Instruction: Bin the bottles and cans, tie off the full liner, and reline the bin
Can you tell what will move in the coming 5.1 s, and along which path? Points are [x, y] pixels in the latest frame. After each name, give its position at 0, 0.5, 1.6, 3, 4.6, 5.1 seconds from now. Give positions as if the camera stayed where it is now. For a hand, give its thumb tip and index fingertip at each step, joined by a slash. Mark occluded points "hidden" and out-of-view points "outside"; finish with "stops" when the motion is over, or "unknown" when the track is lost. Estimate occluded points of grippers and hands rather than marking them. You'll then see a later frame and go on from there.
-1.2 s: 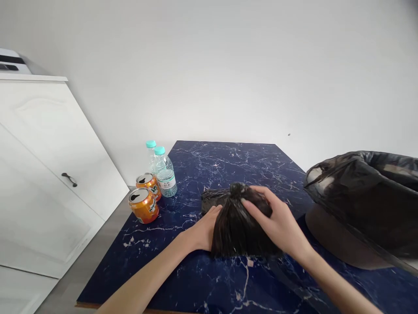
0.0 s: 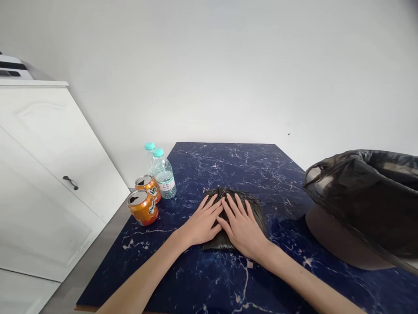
folded black trash bag: [235, 218] [238, 204] [264, 181] [279, 175] [288, 182] [288, 182]
mauve plastic waste bin: [362, 222] [362, 222] [362, 222] [362, 222] hidden [269, 194]
translucent black bin liner: [367, 201] [367, 201] [367, 201] [367, 201] hidden [276, 185]
left hand: [227, 224]/[232, 202] [214, 205]/[215, 193] [213, 207]/[213, 200] [212, 208]/[215, 201] [212, 208]/[217, 202] [213, 208]/[216, 198]
right hand: [220, 218]/[223, 198] [233, 203]/[234, 189] [238, 201]/[248, 190] [258, 178]/[265, 175] unknown

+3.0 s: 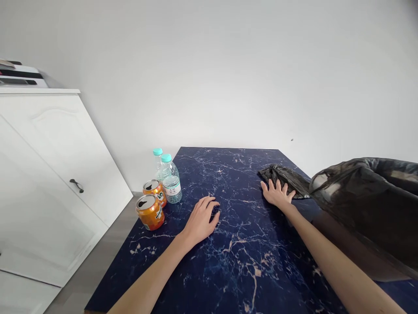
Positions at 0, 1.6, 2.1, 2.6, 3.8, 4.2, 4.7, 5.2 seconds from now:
folded black trash bag: [285, 181] [301, 189] [301, 189] [301, 189] hidden hidden hidden hidden
mauve plastic waste bin: [367, 230] hidden [275, 199] [255, 198] [258, 198] stops
translucent black bin liner: [371, 209] hidden [282, 190] [257, 190] stops
orange soda can: [150, 212] [150, 212] [150, 212] [150, 212] [150, 212] [149, 215] [146, 195] [255, 161]
left hand: [218, 213]/[221, 206] [218, 213]/[223, 207] [219, 213]/[222, 203] [216, 211]/[221, 203] [164, 183]/[161, 172] [161, 205]/[134, 189] [160, 202]/[126, 170] [272, 163]/[259, 131]

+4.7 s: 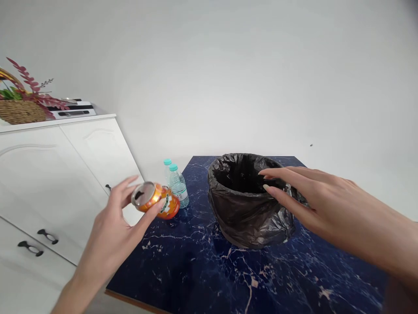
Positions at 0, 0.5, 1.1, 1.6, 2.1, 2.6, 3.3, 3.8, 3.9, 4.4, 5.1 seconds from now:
orange soda can: [153, 198] [242, 171] [244, 191] [244, 191] [244, 191] hidden hidden hidden hidden hidden hidden
orange soda can: [170, 208] [170, 208] [170, 208] [162, 202] [218, 146] [246, 189] [246, 189] [246, 189] [246, 189] [246, 189] hidden
clear bottle with teal cap: [178, 187] [178, 187] [178, 187] [178, 187] [178, 187] [178, 187] [179, 188] [185, 185] [181, 166] [251, 170] [251, 182]
left hand: [160, 203]/[138, 178] [255, 173]/[247, 143] [178, 144]/[179, 138] [165, 201]/[158, 194] [216, 163]/[185, 118] [209, 146]/[205, 135] [180, 168]/[178, 167] [191, 177]/[192, 167] [185, 162]/[184, 149] [254, 164]/[260, 152] [177, 162]/[165, 151]
right hand: [271, 195]/[259, 172] [288, 189]/[262, 165] [298, 191]/[271, 170] [295, 192]/[266, 170] [291, 194]/[262, 170] [291, 192]/[265, 165] [283, 196]/[259, 171] [281, 197]/[258, 177] [282, 197]/[258, 178] [292, 183]/[265, 164] [275, 176]/[264, 158]

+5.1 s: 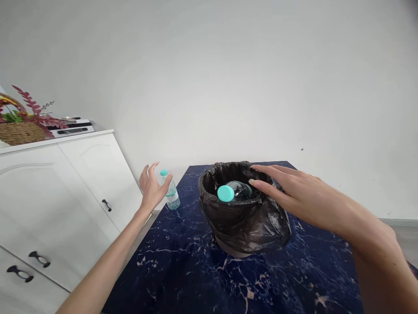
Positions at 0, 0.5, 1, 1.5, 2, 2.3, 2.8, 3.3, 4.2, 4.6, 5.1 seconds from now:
translucent black bin liner: [243, 209] [243, 209] [243, 209] [243, 209] [243, 209] [241, 204] [242, 184] [242, 155] [214, 168] stops
clear bottle with teal cap: [170, 191] [171, 192] [170, 146] [218, 175] [215, 183] [215, 183] [212, 182] hidden hidden hidden hidden
left hand: [171, 174]/[160, 164] [173, 176]/[169, 170] [158, 139]/[147, 128] [221, 176]/[221, 166] [199, 183]/[205, 195] [198, 182]/[205, 190] [186, 161]/[189, 163] [166, 126]/[160, 127] [134, 141]/[141, 147] [199, 185]/[198, 168] [183, 151]/[191, 147]
right hand: [256, 185]/[250, 168] [252, 189]/[249, 168] [253, 190]/[249, 169] [256, 180]/[252, 167] [260, 172]/[254, 177] [264, 165]/[252, 174] [283, 148]/[275, 146] [331, 133]/[340, 119] [285, 148]/[280, 149] [258, 165]/[256, 165] [288, 146]/[290, 140]

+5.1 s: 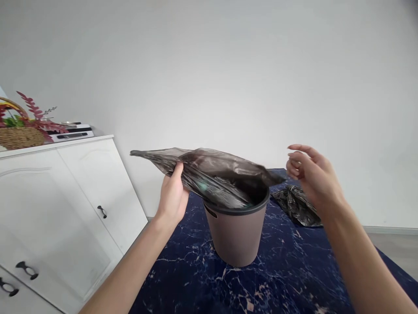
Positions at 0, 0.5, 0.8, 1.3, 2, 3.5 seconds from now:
translucent black bin liner: [216, 176] [214, 175] [222, 172] [230, 179] [230, 180] [233, 169]
left hand: [185, 159]/[193, 155] [182, 148]/[188, 149] [179, 144]/[185, 146] [184, 149]/[181, 152] [182, 152]/[182, 155] [202, 138]/[197, 136]
right hand: [285, 155]/[287, 150] [257, 178]/[259, 181] [276, 156]/[274, 160] [278, 153]/[274, 157] [267, 164]/[269, 173] [267, 155]/[269, 162]

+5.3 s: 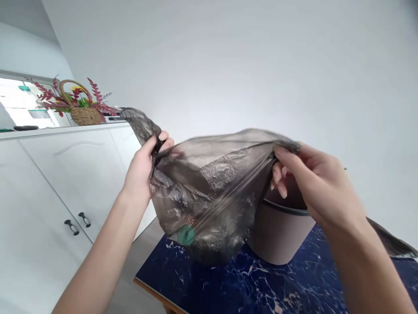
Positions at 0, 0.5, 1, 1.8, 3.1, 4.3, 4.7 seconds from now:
translucent black bin liner: [212, 196] [207, 214] [207, 238] [219, 261] [224, 260] [228, 262] [241, 267]
left hand: [160, 135]/[155, 138] [155, 170]/[149, 172] [164, 175]/[165, 189] [247, 218]/[237, 228] [205, 189]/[212, 208] [230, 247]/[191, 255] [239, 242]/[232, 235]
right hand: [275, 148]/[278, 173] [266, 174]/[277, 194] [271, 209]/[282, 216] [233, 211]/[239, 213] [231, 198]/[226, 198] [221, 206]/[216, 219] [218, 229]/[214, 223]

